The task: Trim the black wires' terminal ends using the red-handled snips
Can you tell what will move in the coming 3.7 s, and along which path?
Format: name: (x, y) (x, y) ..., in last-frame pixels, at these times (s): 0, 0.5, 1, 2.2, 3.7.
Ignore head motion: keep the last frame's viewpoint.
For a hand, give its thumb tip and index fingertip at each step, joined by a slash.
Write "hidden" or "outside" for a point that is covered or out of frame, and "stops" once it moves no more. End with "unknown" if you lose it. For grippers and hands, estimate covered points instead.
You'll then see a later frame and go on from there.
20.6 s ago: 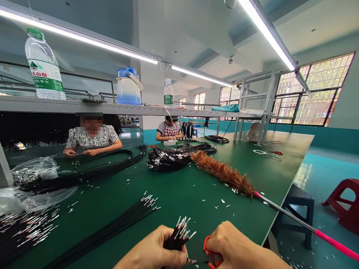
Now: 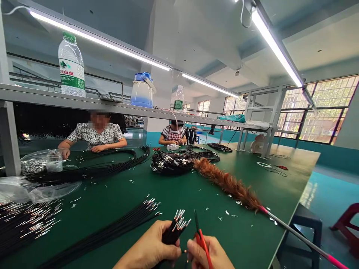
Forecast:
red-handled snips: (200, 238) hidden hidden (196, 263) outside
bundle of black wires with white tips: (173, 232) (169, 227) (170, 231) (174, 237) (177, 247)
left hand: (181, 256)/(179, 246) (179, 246)/(176, 241) (179, 254)/(179, 242) (181, 263)/(182, 250) outside/(180, 268)

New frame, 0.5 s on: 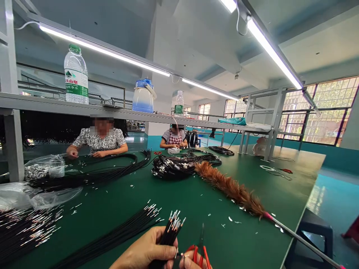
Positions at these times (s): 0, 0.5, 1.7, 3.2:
bundle of black wires with white tips: (169, 235) (171, 239) (174, 245) (178, 256)
left hand: (179, 255)/(177, 249) (180, 263)/(179, 251) outside/(183, 259) outside

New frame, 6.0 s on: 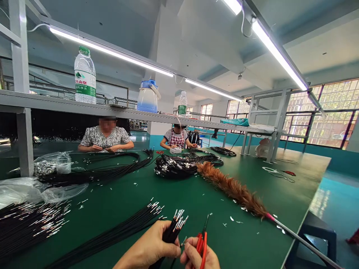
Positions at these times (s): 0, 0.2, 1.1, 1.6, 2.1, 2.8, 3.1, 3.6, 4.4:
bundle of black wires with white tips: (172, 232) (172, 232) (171, 226) (166, 225) (167, 227) stops
left hand: (180, 257)/(180, 246) (179, 260)/(181, 245) (183, 236)/(180, 240) (180, 228)/(173, 238) (180, 231)/(174, 244) (181, 230)/(173, 244) (181, 231)/(173, 244) stops

